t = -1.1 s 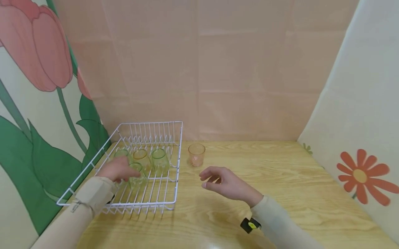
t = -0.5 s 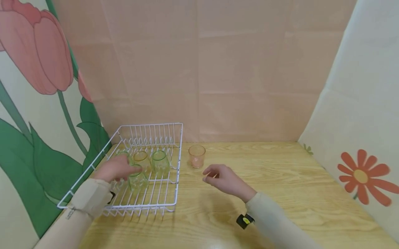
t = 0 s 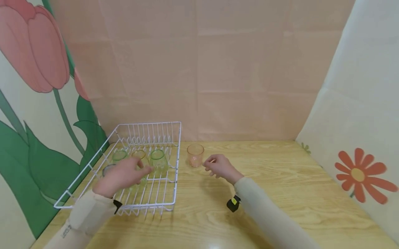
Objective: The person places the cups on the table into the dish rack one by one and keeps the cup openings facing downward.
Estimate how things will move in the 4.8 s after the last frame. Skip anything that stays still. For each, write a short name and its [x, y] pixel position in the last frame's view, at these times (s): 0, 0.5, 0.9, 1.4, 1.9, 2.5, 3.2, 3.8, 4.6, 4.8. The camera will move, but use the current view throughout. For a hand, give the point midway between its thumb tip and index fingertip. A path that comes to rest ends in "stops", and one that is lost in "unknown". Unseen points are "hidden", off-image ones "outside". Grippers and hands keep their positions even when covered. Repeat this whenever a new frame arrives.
pink translucent cup: [195, 155] [195, 155] [195, 156] [196, 157] [198, 159] [201, 159] [198, 169] [196, 171] stops
left hand: [159, 170] [167, 172] [168, 173] [167, 174] [167, 171] [178, 166] [200, 167] [199, 168] [201, 171] [199, 168]
right hand: [214, 164] [215, 150] [213, 151] [213, 155] [215, 156] [218, 156] [214, 166] [213, 162] stops

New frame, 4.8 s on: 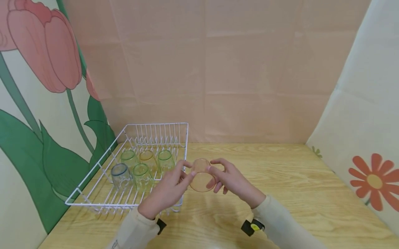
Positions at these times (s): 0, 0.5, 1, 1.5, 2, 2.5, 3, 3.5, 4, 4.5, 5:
pink translucent cup: [201, 176] [201, 174] [201, 173] [200, 173] [199, 174] [199, 175] [200, 177] [197, 177] [191, 176] [168, 166] [163, 170]
left hand: [205, 170] [205, 171] [206, 173] [205, 169] [205, 169] [207, 171] [208, 171] [209, 173] [202, 171] [177, 160] [170, 167]
right hand: [219, 164] [218, 167] [216, 172] [217, 173] [215, 173] [213, 175] [212, 181] [209, 182] [209, 181] [214, 179] [214, 180]

